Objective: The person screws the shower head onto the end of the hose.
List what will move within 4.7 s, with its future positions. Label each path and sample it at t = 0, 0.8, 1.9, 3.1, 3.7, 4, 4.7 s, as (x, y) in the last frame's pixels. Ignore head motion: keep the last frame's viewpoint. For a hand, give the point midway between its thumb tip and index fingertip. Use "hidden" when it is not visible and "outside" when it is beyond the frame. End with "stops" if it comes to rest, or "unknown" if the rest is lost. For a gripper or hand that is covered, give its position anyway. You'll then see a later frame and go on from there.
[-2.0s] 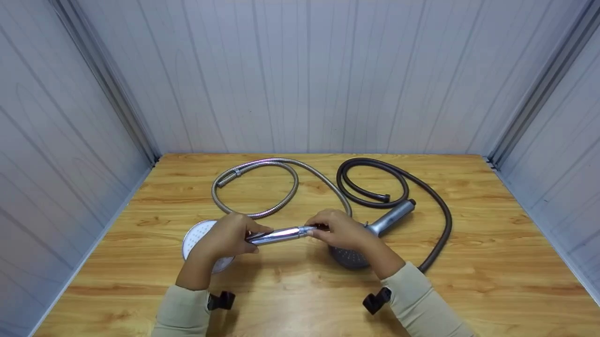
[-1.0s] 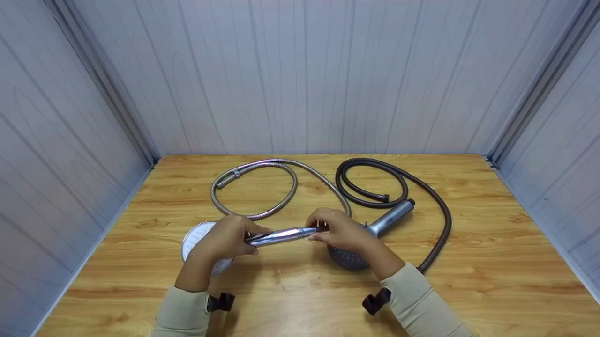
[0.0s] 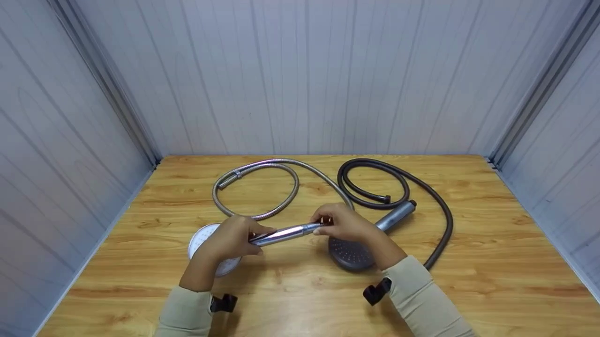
chrome shower head with white face: (261, 241) (259, 237) (258, 232) (256, 229) stops
left hand: (266, 240) (261, 235) (256, 232) (249, 227) (251, 222) (251, 222) (262, 227)
right hand: (309, 227) (306, 222) (302, 222) (298, 222) (301, 217) (302, 217) (307, 219)

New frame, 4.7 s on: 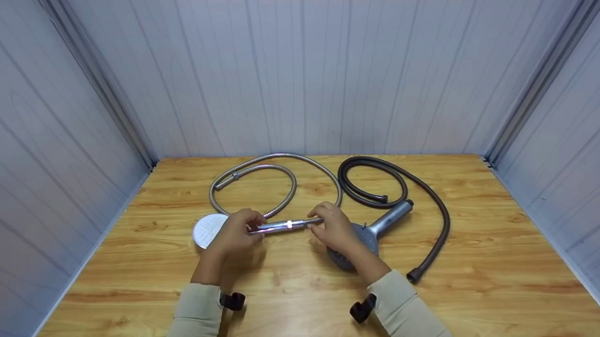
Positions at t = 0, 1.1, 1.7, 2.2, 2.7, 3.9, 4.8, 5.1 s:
left hand: (260, 229) (278, 236) (282, 241) (286, 244) (293, 244) (312, 241) (326, 240) (335, 241)
right hand: (305, 220) (322, 229) (333, 235) (351, 239) (363, 245) (389, 251) (408, 254) (414, 260)

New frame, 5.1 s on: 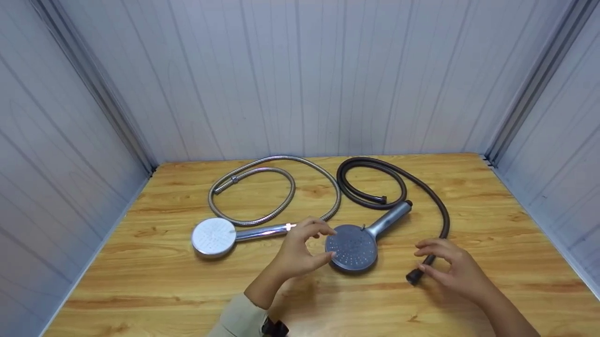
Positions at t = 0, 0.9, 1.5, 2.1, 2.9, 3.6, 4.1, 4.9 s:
left hand: (333, 243) (350, 243) (370, 241) (377, 232) (376, 240) (379, 236) (382, 233) (374, 234)
right hand: (413, 261) (423, 263) (418, 266) (415, 269) (412, 271) (410, 273) stops

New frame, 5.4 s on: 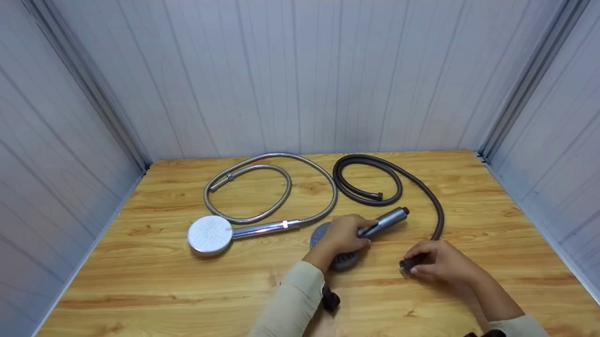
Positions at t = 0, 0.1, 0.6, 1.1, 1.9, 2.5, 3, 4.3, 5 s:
dark grey shower head: (366, 232) (364, 233) (366, 234) (361, 234) (356, 234) (353, 235) (351, 234) (351, 241) (351, 243)
left hand: (372, 229) (372, 229) (372, 230) (367, 232) (359, 231) (355, 232) (355, 231) (355, 240) (357, 241)
right hand: (404, 263) (404, 262) (406, 259) (407, 253) (412, 244) (414, 239) (415, 235) (409, 226) (406, 230)

